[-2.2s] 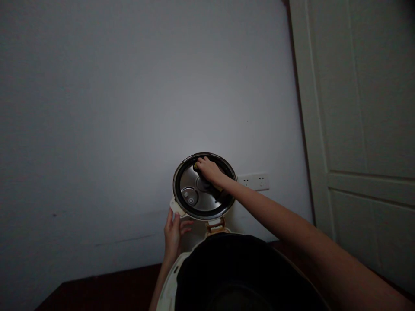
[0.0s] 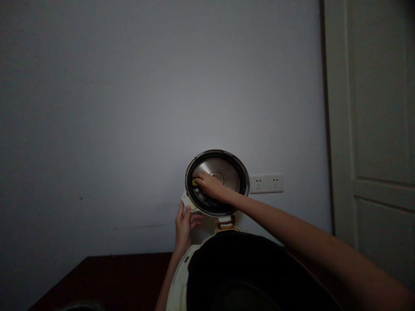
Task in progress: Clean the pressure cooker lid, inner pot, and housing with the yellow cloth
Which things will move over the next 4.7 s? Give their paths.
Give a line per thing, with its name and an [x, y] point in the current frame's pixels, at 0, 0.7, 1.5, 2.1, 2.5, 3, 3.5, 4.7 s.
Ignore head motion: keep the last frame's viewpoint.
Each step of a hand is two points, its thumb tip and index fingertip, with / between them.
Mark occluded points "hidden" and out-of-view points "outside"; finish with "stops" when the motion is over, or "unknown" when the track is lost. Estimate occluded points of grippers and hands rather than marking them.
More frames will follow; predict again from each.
yellow and dark gray cloth: [206, 196] [230, 198] [222, 179] [223, 189] [218, 185] [220, 180] [208, 185] [224, 205]
right hand: [200, 184]/[196, 185] [229, 193]/[225, 192] [217, 168]/[214, 167] [221, 186]/[217, 183] [216, 178]/[212, 177] [217, 169]/[212, 167] [202, 178]/[199, 177] [219, 202]/[215, 206]

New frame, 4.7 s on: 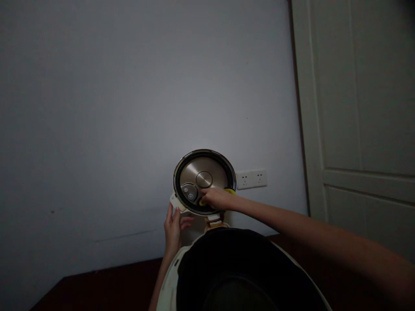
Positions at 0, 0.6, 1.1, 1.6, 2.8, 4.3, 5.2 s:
yellow and dark gray cloth: [213, 204] [209, 178] [214, 177] [212, 200] hidden [203, 176] [213, 188]
right hand: [208, 201]/[204, 205] [200, 165]/[199, 165] [206, 165]/[205, 166] [205, 195]/[204, 196] unknown

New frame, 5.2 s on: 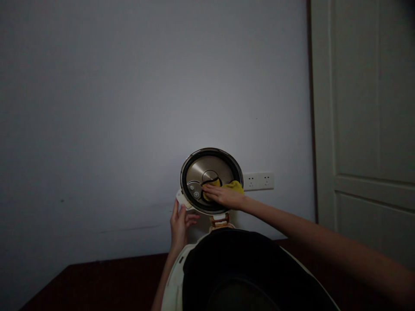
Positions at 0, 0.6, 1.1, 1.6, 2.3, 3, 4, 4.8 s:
yellow and dark gray cloth: [219, 187] [214, 174] [220, 178] [209, 169] [224, 191] [227, 187] [217, 194] [216, 183]
right hand: [215, 197]/[204, 195] [208, 180]/[197, 176] [220, 183]/[206, 175] [204, 174]/[193, 171] [219, 191]/[214, 191] [226, 183]/[220, 184] [211, 195]/[206, 192] [203, 186]/[200, 180]

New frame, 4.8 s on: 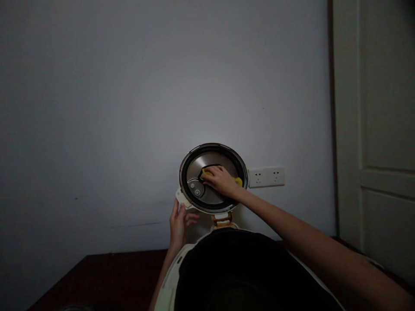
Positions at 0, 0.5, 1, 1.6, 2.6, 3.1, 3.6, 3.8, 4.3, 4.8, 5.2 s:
yellow and dark gray cloth: [218, 181] [220, 184] [221, 189] [221, 188] [219, 187] [218, 188] [222, 192] [222, 194] [219, 194] [220, 201] [224, 199]
right hand: [204, 184]/[201, 177] [205, 189]/[196, 189] [206, 183]/[201, 179] [205, 185]/[198, 184] [197, 187]/[198, 187] [194, 189]/[196, 188] [200, 186]/[202, 186] [201, 183]/[203, 182] [197, 188]/[198, 188] [203, 189]/[204, 188] [209, 190]/[209, 188]

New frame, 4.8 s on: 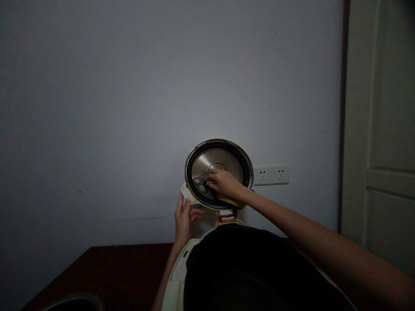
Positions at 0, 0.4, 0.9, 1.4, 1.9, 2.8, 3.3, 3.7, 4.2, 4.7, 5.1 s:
yellow and dark gray cloth: [225, 197] [229, 196] [230, 194] [211, 192] [228, 181] [227, 162] [226, 173] [213, 175] [213, 169] [222, 179] [223, 186]
right hand: [207, 185]/[208, 184] [213, 186]/[213, 184] [214, 182]/[215, 181] [195, 173]/[195, 173] [218, 159]/[215, 158] [217, 165]/[212, 152] [224, 182]/[213, 170] [204, 175]/[193, 176] [197, 174]/[195, 179] [207, 180]/[202, 174] [201, 190]/[201, 189]

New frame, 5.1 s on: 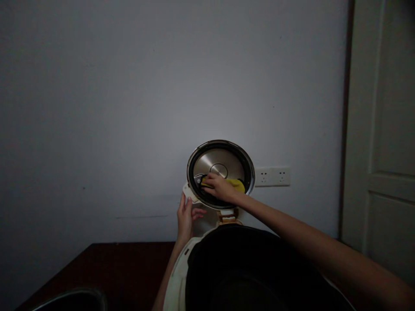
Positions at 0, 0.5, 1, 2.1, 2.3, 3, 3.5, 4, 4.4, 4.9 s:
yellow and dark gray cloth: [224, 187] [226, 187] [230, 192] [259, 180] [262, 180] [237, 182] [260, 172] [263, 187] [264, 191] [266, 195]
left hand: [193, 195]/[185, 190] [193, 196]/[185, 190] [193, 196]/[186, 189] [194, 199]/[187, 189] [196, 197]/[189, 188] [191, 164]/[180, 168] [189, 167]/[191, 169] [189, 170]/[191, 164] [188, 168]/[191, 162] [191, 167]/[193, 161]
right hand: [203, 189]/[203, 189] [207, 188]/[206, 185] [214, 193]/[214, 191] [247, 161]/[244, 160] [247, 161]/[243, 160] [229, 155]/[226, 154] [257, 143]/[255, 143] [246, 162]/[251, 160] [247, 168]/[249, 166] [250, 169]/[252, 167]

